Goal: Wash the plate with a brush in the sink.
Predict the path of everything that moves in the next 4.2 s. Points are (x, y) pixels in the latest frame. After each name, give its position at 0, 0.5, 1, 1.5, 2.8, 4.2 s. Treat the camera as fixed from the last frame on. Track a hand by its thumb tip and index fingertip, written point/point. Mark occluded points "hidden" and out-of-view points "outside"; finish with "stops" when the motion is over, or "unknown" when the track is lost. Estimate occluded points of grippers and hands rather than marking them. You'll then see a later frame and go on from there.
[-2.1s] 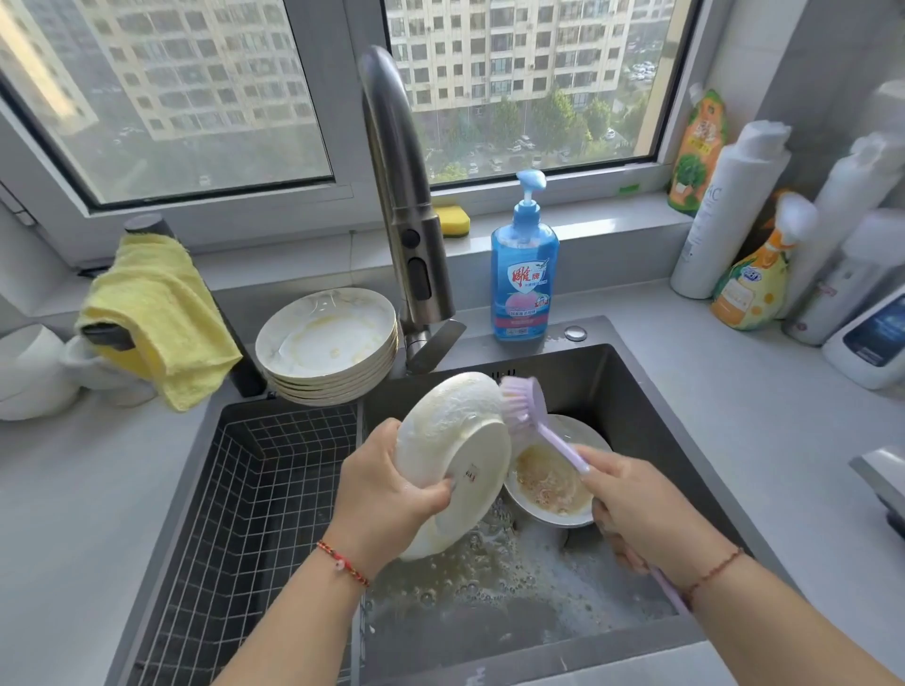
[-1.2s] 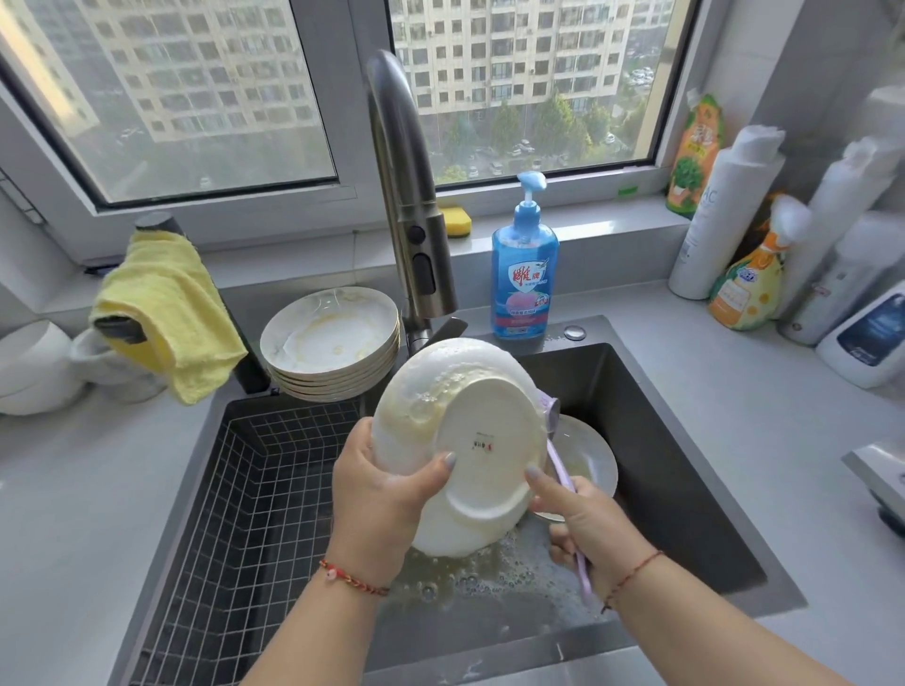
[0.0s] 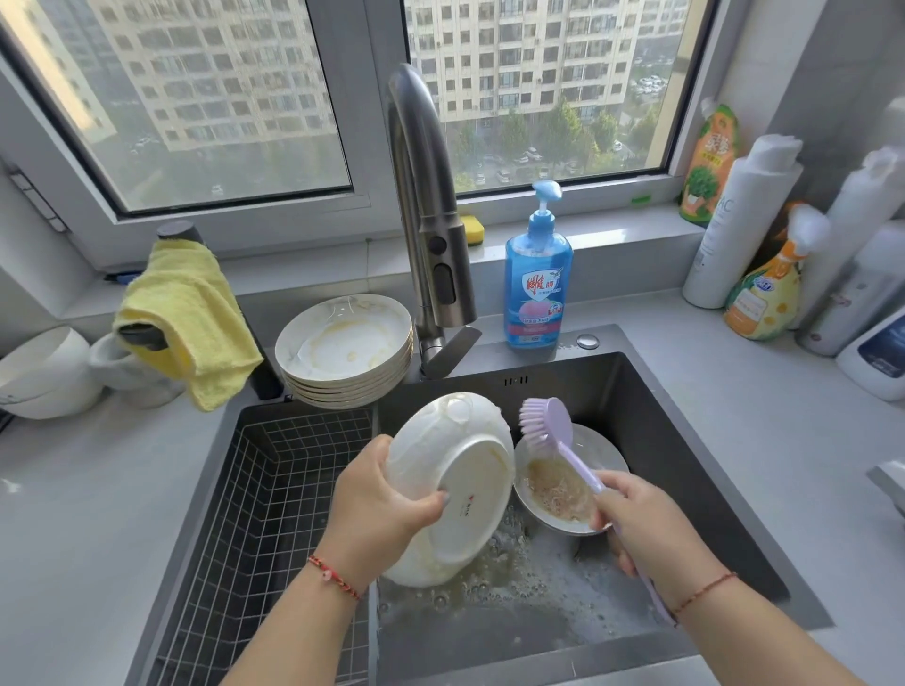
purple dish brush: (580, 465) (487, 460) (524, 441) (581, 469) (567, 420) (567, 434)
white deep plate: (450, 488) (454, 489) (456, 485) (459, 462) (466, 487) (447, 462)
left hand: (449, 498)/(417, 470) (455, 494)/(429, 465) (457, 495)/(427, 471) (461, 479)/(420, 441) (460, 495)/(431, 463) (451, 477)/(413, 446)
right hand: (600, 495)/(575, 474) (519, 502)/(493, 448) (544, 468)/(506, 448) (559, 473)/(567, 489) (547, 447)/(554, 434) (577, 448)/(567, 458)

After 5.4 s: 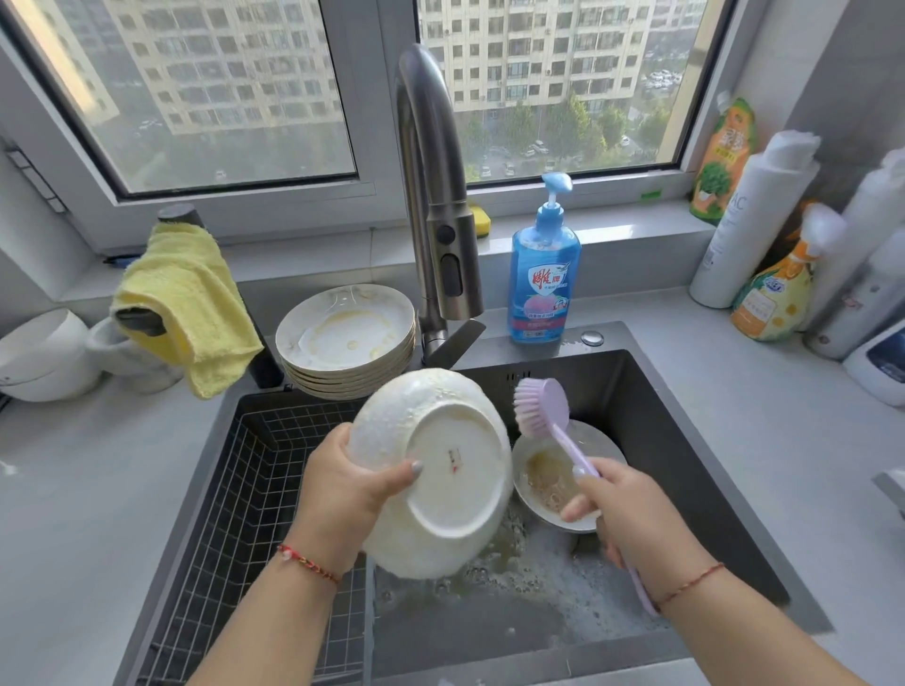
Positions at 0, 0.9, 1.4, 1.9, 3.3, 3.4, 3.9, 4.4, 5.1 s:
purple dish brush: (574, 453) (500, 453) (512, 453) (509, 459) (524, 449) (526, 450) (566, 460) (632, 462) (669, 454)
white deep plate: (431, 472) (420, 477) (294, 423) (315, 358) (347, 328) stops
left hand: (425, 473)/(389, 436) (411, 465)/(376, 434) (304, 419)/(256, 386) (297, 404)/(297, 405) (355, 383)/(351, 371) (354, 384)/(354, 372) (389, 372)/(392, 352) (516, 508)/(527, 500) (529, 494)/(529, 497)
right hand: (579, 467)/(564, 455) (518, 488)/(491, 460) (528, 485)/(501, 467) (523, 488)/(501, 459) (537, 480)/(526, 442) (540, 482)/(529, 444) (581, 493)/(565, 456) (641, 495)/(617, 464) (677, 483)/(659, 466)

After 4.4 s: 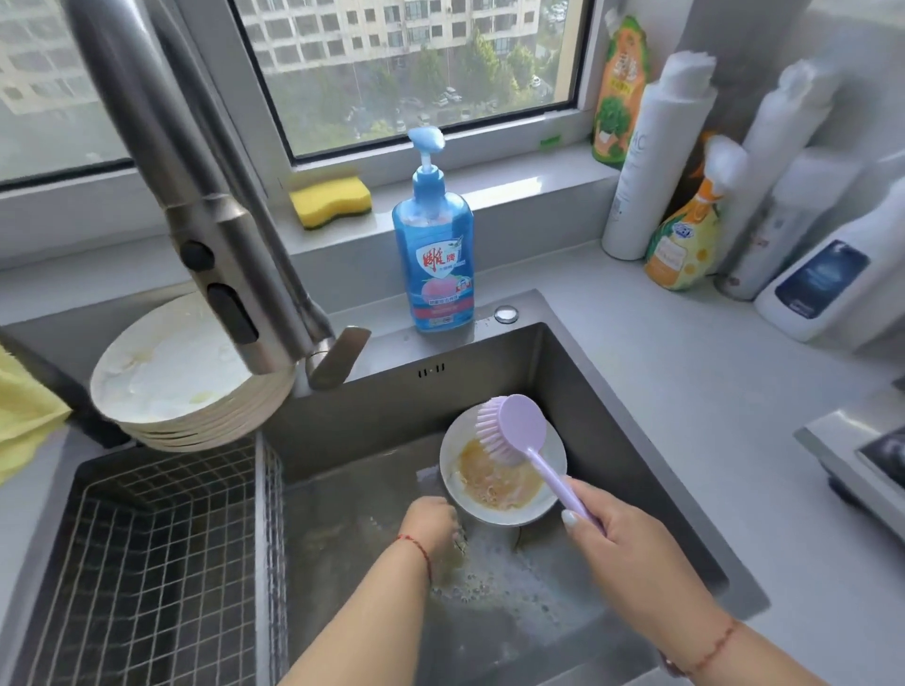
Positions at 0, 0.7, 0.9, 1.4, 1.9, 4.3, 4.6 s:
purple dish brush: (552, 477) (593, 451) (592, 454) (600, 451) (583, 478) (387, 601) (456, 501)
white deep plate with sauce residue: (502, 464) (503, 461) (504, 460) (507, 451) (494, 472) (399, 539) (400, 537)
left hand: (447, 520)/(458, 511) (464, 495)/(465, 495) (468, 493)/(468, 490) (482, 501)/(478, 477) (472, 498)/(472, 494) (300, 545)/(349, 530) (306, 543)/(350, 523)
right hand: (566, 512)/(534, 485) (604, 482)/(583, 471) (606, 482)/(587, 474) (614, 479)/(590, 454) (605, 518)/(574, 501) (418, 613)/(372, 595) (487, 527)/(469, 495)

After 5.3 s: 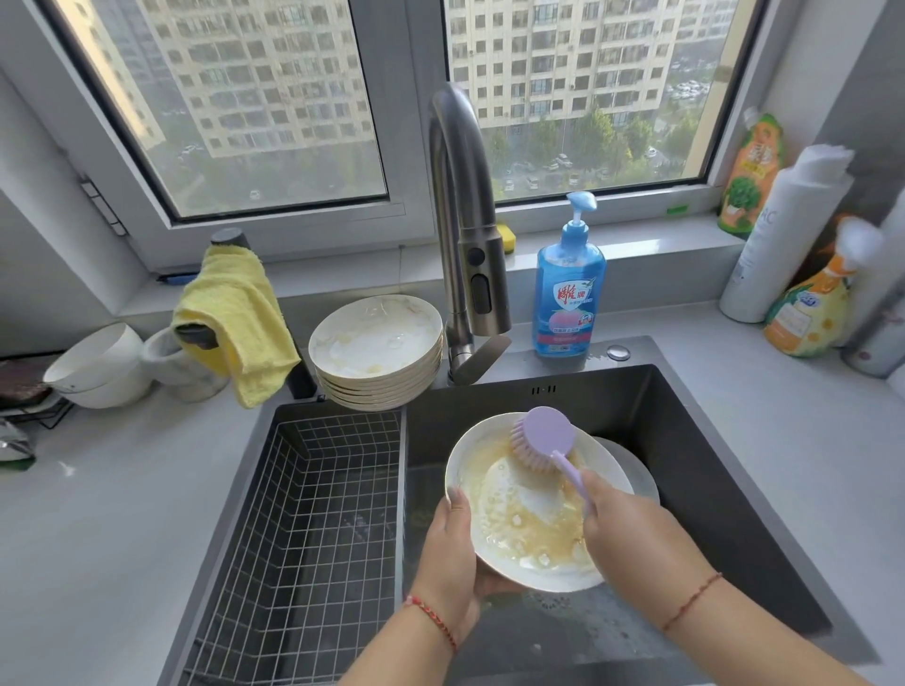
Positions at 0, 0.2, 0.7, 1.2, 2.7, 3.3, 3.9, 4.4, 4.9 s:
purple dish brush: (570, 471) (520, 489) (574, 464) (568, 463) (591, 476) (589, 500) (535, 453) (522, 539) (588, 520)
white deep plate with sauce residue: (539, 501) (546, 500) (533, 490) (527, 491) (525, 484) (487, 466) (529, 486) (514, 483) (520, 482)
left hand: (456, 481)/(490, 480) (460, 478)/(496, 477) (449, 469)/(482, 467) (448, 475)/(482, 472) (442, 468)/(473, 466) (414, 463)/(439, 455) (450, 471)/(480, 468) (434, 470)/(466, 473) (446, 466)/(472, 463)
right hand: (598, 490)/(573, 451) (548, 507)/(509, 461) (600, 486)/(575, 434) (597, 484)/(574, 451) (619, 495)/(598, 463) (612, 516)/(583, 486) (561, 470)/(533, 425) (555, 550)/(526, 535) (619, 540)/(581, 502)

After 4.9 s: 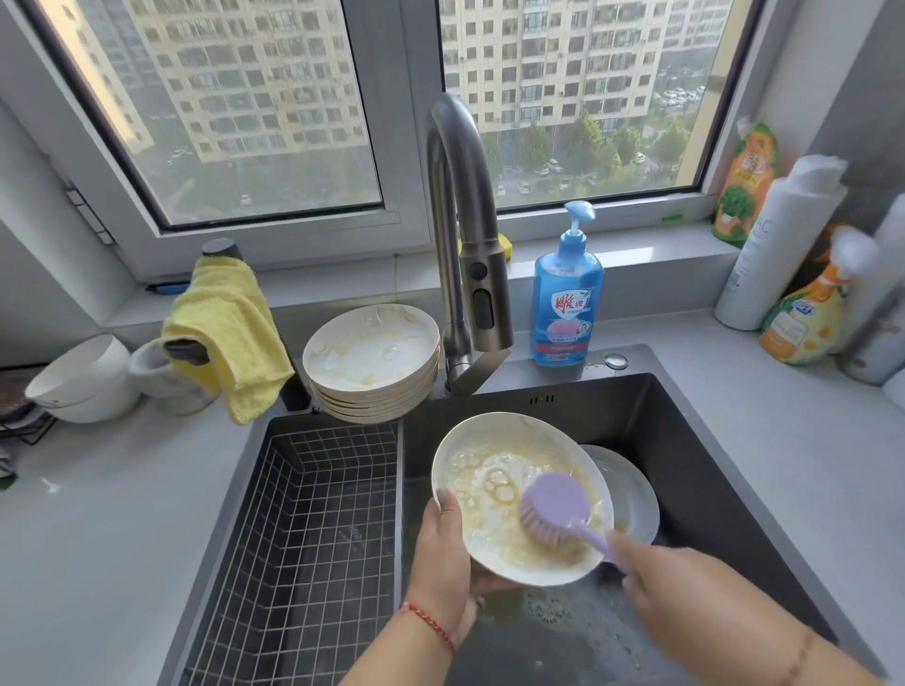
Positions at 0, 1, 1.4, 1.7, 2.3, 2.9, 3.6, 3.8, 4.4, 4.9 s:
purple dish brush: (593, 537) (630, 544) (618, 551) (615, 532) (543, 492) (588, 468) (613, 485) (610, 468) (615, 450) (534, 474)
white deep plate with sauce residue: (522, 498) (535, 521) (530, 542) (523, 533) (498, 520) (490, 515) (508, 498) (520, 530) (503, 511) (479, 506)
left hand: (446, 482)/(472, 478) (455, 498)/(479, 513) (556, 673)/(541, 578) (525, 605)/(528, 552) (502, 529)/(477, 493) (493, 528)/(464, 498) (497, 503)/(449, 454) (505, 527)/(462, 471) (502, 520)/(469, 486) (482, 501)/(449, 484)
right hand: (625, 558)/(585, 518) (607, 552)/(601, 549) (593, 561)/(585, 553) (587, 495)/(580, 522) (565, 540)/(531, 503) (614, 493)/(589, 496) (564, 499)/(579, 487) (568, 521)/(583, 475) (614, 475)/(607, 450) (558, 515)/(533, 461)

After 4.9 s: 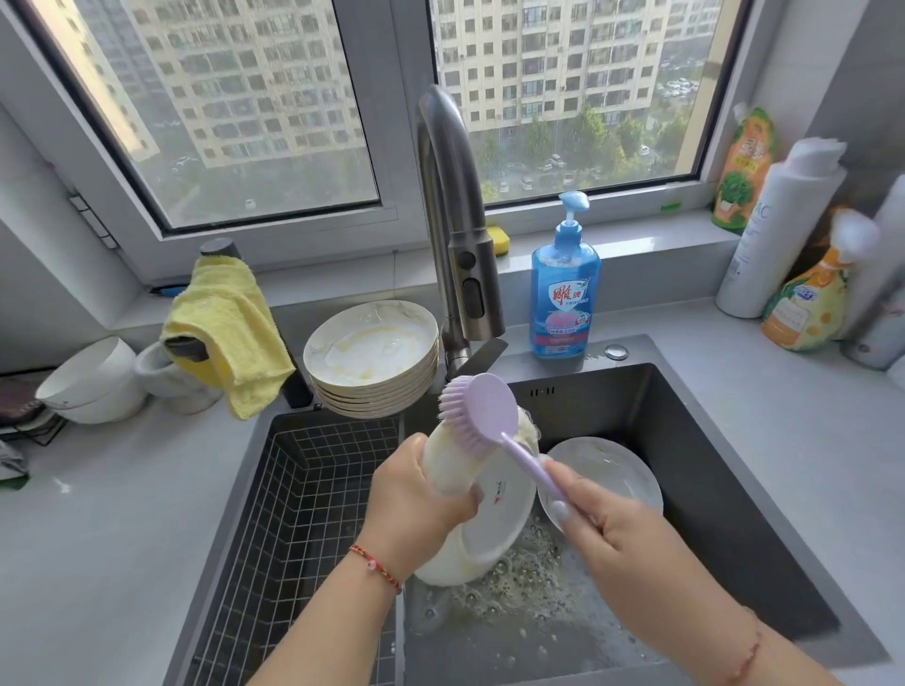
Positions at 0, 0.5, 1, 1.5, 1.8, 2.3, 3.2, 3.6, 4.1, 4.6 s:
purple dish brush: (527, 461) (506, 483) (563, 464) (594, 492) (600, 514) (603, 471) (574, 418) (586, 405) (544, 454) (538, 447)
white deep plate with sauce residue: (477, 495) (470, 501) (473, 508) (490, 512) (500, 492) (508, 511) (531, 517) (504, 485) (487, 489) (488, 501)
left hand: (479, 490)/(446, 474) (478, 493)/(453, 468) (484, 508)/(452, 485) (492, 522)/(459, 500) (499, 506)/(458, 468) (422, 432)/(431, 477) (519, 519)/(477, 476) (499, 497)/(466, 470) (487, 485)/(459, 466) (495, 505)/(467, 480)
right hand: (552, 501)/(526, 448) (538, 517)/(505, 458) (588, 486)/(556, 438) (620, 497)/(596, 492) (556, 496)/(565, 518) (550, 499)/(566, 494) (558, 509)/(581, 457) (589, 427)/(577, 400) (563, 489)/(531, 458) (560, 474)/(525, 461)

